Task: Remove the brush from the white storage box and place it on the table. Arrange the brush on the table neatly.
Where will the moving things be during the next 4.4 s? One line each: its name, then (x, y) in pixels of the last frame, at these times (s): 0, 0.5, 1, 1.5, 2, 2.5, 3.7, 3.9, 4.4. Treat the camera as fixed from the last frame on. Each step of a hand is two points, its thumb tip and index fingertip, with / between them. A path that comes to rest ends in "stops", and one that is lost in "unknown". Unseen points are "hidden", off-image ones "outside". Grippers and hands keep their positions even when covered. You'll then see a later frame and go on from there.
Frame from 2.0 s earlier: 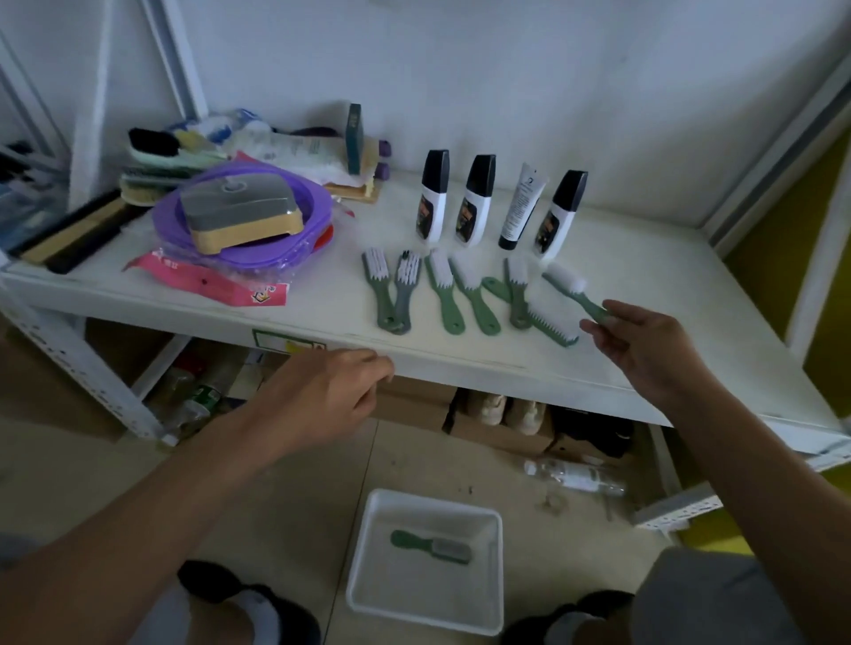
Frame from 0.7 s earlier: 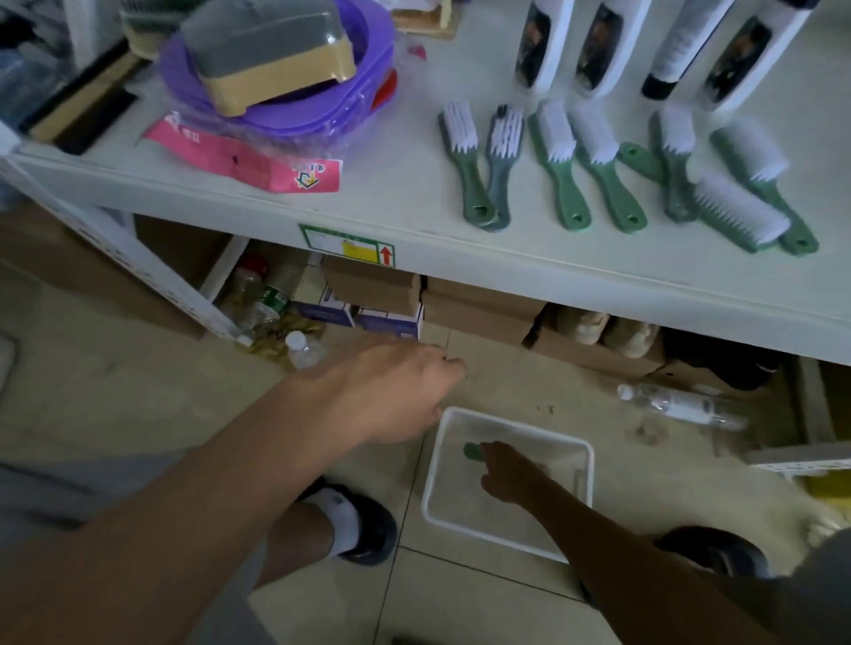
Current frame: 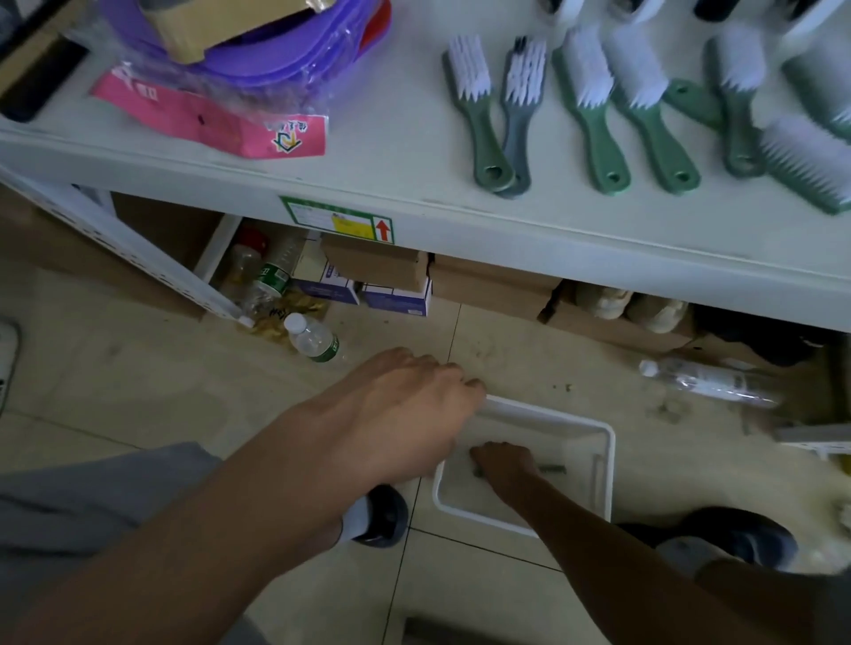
dark green brush with white bristles: (737, 101) (737, 101) (737, 101) (737, 101) (737, 101) (746, 81) (806, 52) stops
green brush with white bristles: (771, 146) (771, 146) (771, 146) (771, 146) (744, 109) (783, 180) outside outside outside
green brush with white bristles: (519, 468) (503, 412) outside outside outside stops
left hand: (455, 410)/(477, 385) (475, 421)/(485, 383) (519, 324)/(509, 338) (620, 243)/(612, 260) (570, 120)/(575, 130) (589, 142)/(587, 156) (583, 148)/(574, 164) (575, 147)/(565, 162) (581, 153)/(571, 170)
right hand: (482, 468)/(479, 459) (500, 422)/(499, 415) outside outside (749, 148)/(780, 73) (754, 181)/(786, 133) outside outside outside

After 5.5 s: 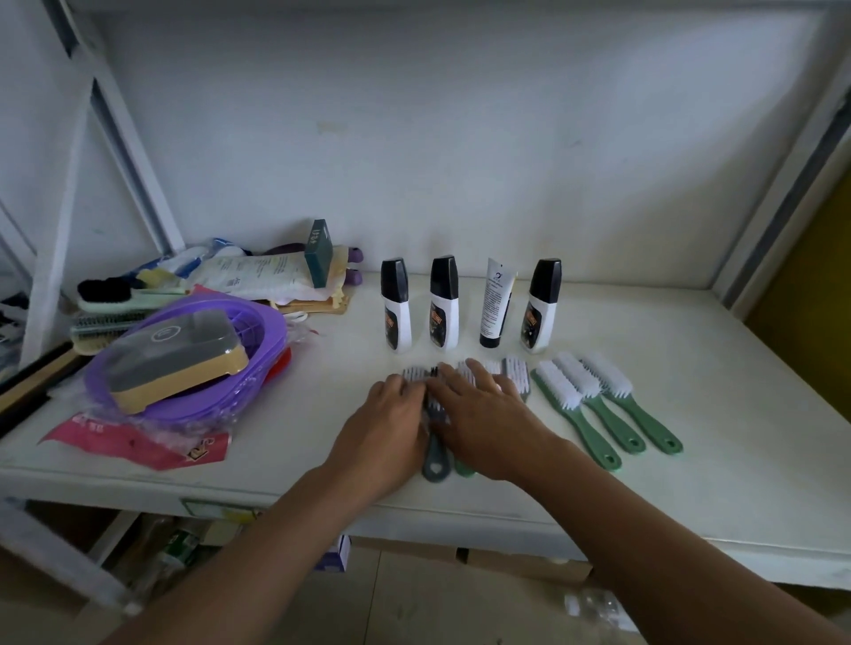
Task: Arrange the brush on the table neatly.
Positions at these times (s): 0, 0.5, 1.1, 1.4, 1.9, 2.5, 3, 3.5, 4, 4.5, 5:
dark green brush with white bristles: (415, 406) (497, 413) (405, 418) (372, 433) (373, 424) (388, 430) (396, 430) stops
blue-gray brush with white bristles: (436, 428) (530, 431) (552, 429) (500, 435) (456, 428) (443, 429) (426, 432) (423, 428) stops
green brush with white bristles: (459, 428) (560, 427) (588, 439) (579, 418) (579, 418) (579, 418) (579, 418) (579, 418) (580, 424) (572, 427) (533, 428)
green brush with white bristles: (469, 379) (563, 377) (624, 438) (586, 422) stops
dark green brush with white bristles: (517, 386) (605, 384) (627, 388) (607, 396) stops
green brush with white bristles: (630, 403) (630, 403) (718, 416) (711, 413) stops
green brush with white bristles: (576, 414) (576, 414) (674, 414) (629, 408) stops
green brush with white bristles: (598, 402) (598, 402) (694, 413) (667, 405) stops
left hand: (426, 413)/(429, 383) (509, 418)/(508, 391) (415, 415)/(414, 386) (389, 426)/(392, 399) (384, 405)/(383, 391) (407, 404)/(403, 374) (409, 401)/(408, 368) (404, 400)/(401, 361) (411, 401)/(400, 356) stops
right hand: (434, 417)/(428, 370) (514, 428)/(517, 377) (561, 408)/(534, 367) (497, 415)/(473, 371) (440, 403)/(432, 363) (427, 405)/(421, 366) (417, 409)/(422, 393) (414, 403)/(417, 386) (556, 374)/(565, 357) (543, 392)/(534, 375) (518, 420)/(492, 358)

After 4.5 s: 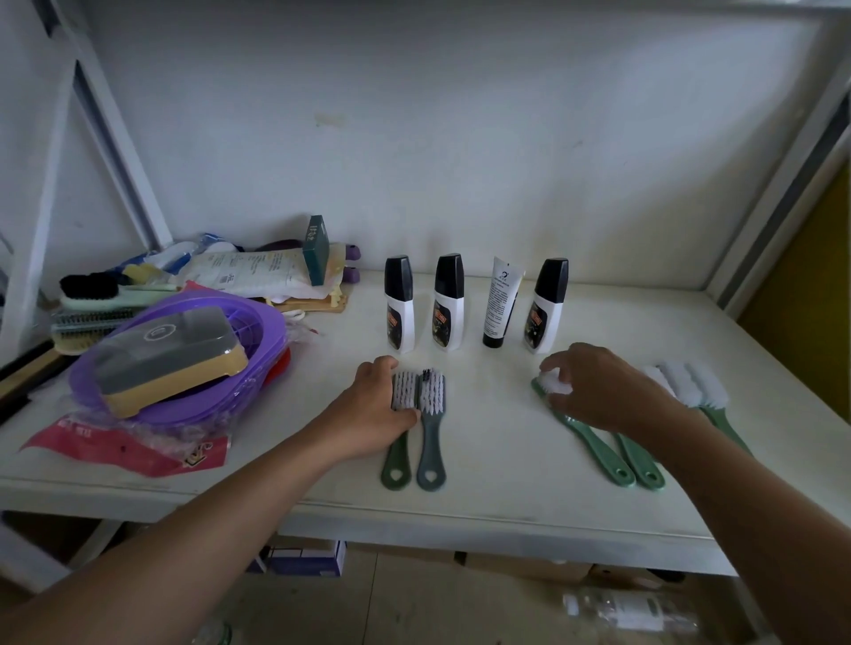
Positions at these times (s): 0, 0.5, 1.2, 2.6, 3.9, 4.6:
green brush with white bristles: (582, 428) (543, 429) (476, 424) (459, 427) stops
green brush with white bristles: (626, 442) (626, 442) (626, 442) (626, 442) (518, 428) (505, 425)
right hand: (552, 393)/(541, 376) (527, 422)/(499, 359) (460, 413)/(455, 355) (513, 377)/(522, 346) (494, 417)/(491, 356) (482, 412)/(482, 354)

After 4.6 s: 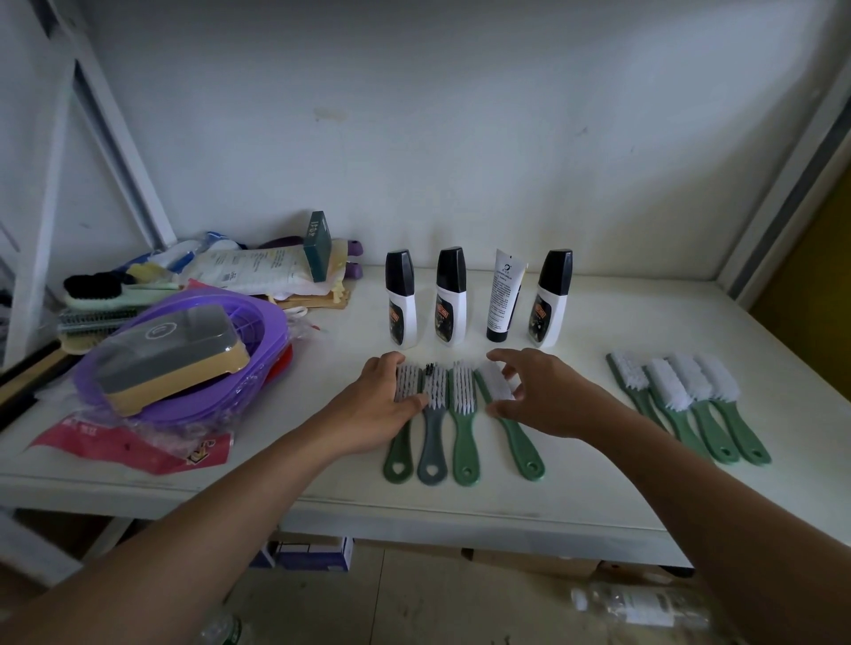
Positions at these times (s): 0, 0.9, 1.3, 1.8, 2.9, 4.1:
dark green brush with white bristles: (638, 391) (638, 391) (652, 414) (550, 406) (526, 423) (521, 425)
right hand: (486, 407)/(486, 348) (494, 391)/(489, 357) (604, 378)/(608, 358) (539, 405)/(560, 353) (517, 408)/(505, 355) (617, 386)/(605, 361)

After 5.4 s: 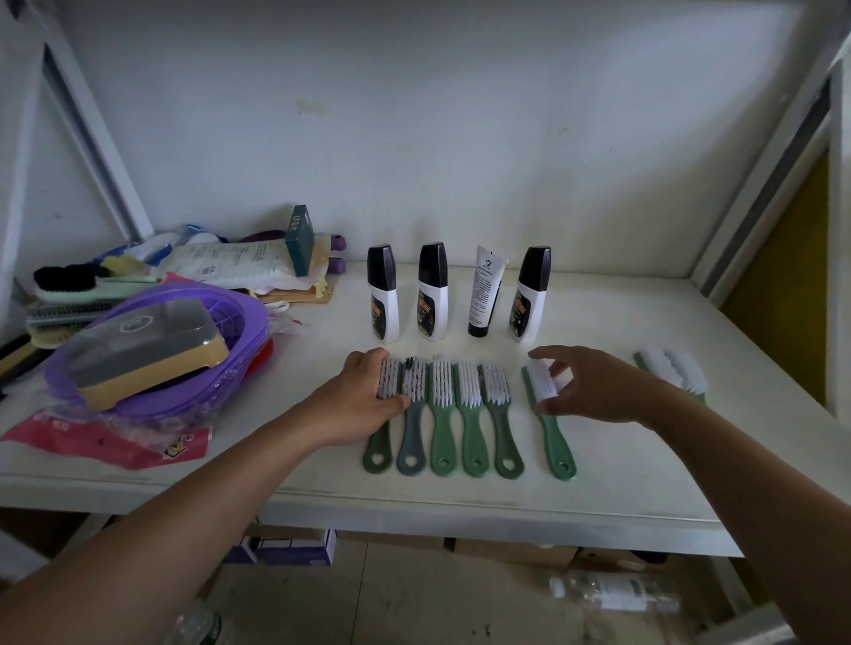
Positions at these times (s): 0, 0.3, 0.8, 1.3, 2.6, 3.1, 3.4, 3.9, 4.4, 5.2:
green brush with white bristles: (548, 418) (537, 415) (529, 416) stops
green brush with white bristles: (665, 375) (665, 375) (665, 375) (665, 375) (606, 404) (571, 409) (564, 416) (555, 418) stops
right hand: (534, 408)/(527, 350) (526, 402)/(514, 345) (518, 405)/(509, 352) (524, 382)/(526, 349) (592, 385)/(586, 352) (552, 397)/(542, 350) (547, 400)/(532, 357) (537, 403)/(530, 359) (537, 405)/(531, 361) (655, 376)/(668, 341)

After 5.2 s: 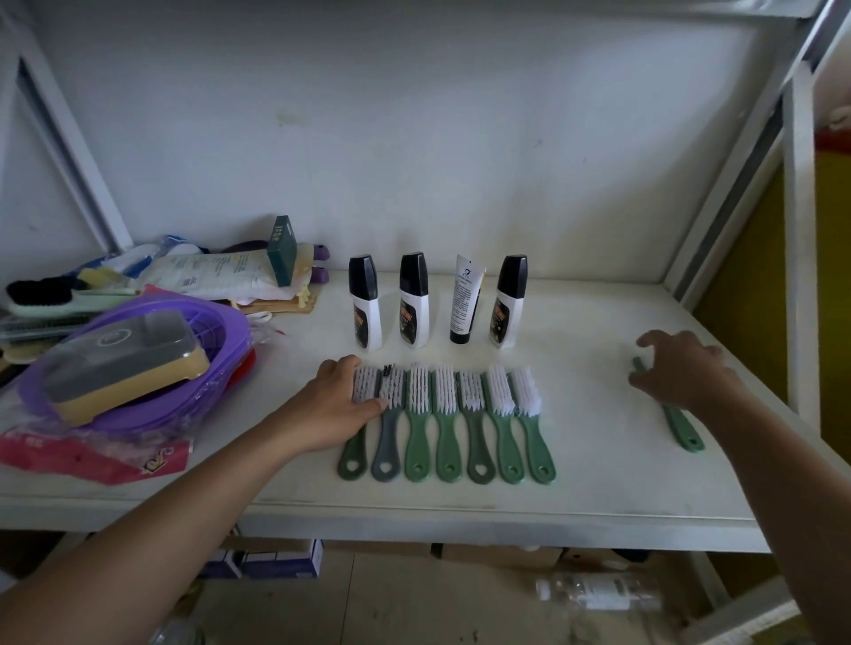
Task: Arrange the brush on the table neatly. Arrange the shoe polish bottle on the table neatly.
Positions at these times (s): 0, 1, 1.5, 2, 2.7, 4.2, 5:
green brush with white bristles: (666, 403) (576, 421) (558, 424) (558, 427) (562, 407) stops
white shoe polish bottle with black cap: (414, 299) (414, 299) (414, 299) (414, 299) (414, 299) (412, 297) (436, 294)
left hand: (387, 395)/(363, 357) (392, 397)/(371, 360) (392, 397)/(374, 362) (393, 398)/(373, 359) (378, 352)/(337, 327) (368, 328)/(358, 306) (377, 330)/(368, 308)
right hand: (629, 379)/(641, 345) (555, 401)/(551, 378) (540, 397)/(539, 377) (545, 397)/(542, 380) (544, 373)/(555, 370) (407, 308)/(425, 264) (432, 310)/(442, 287)

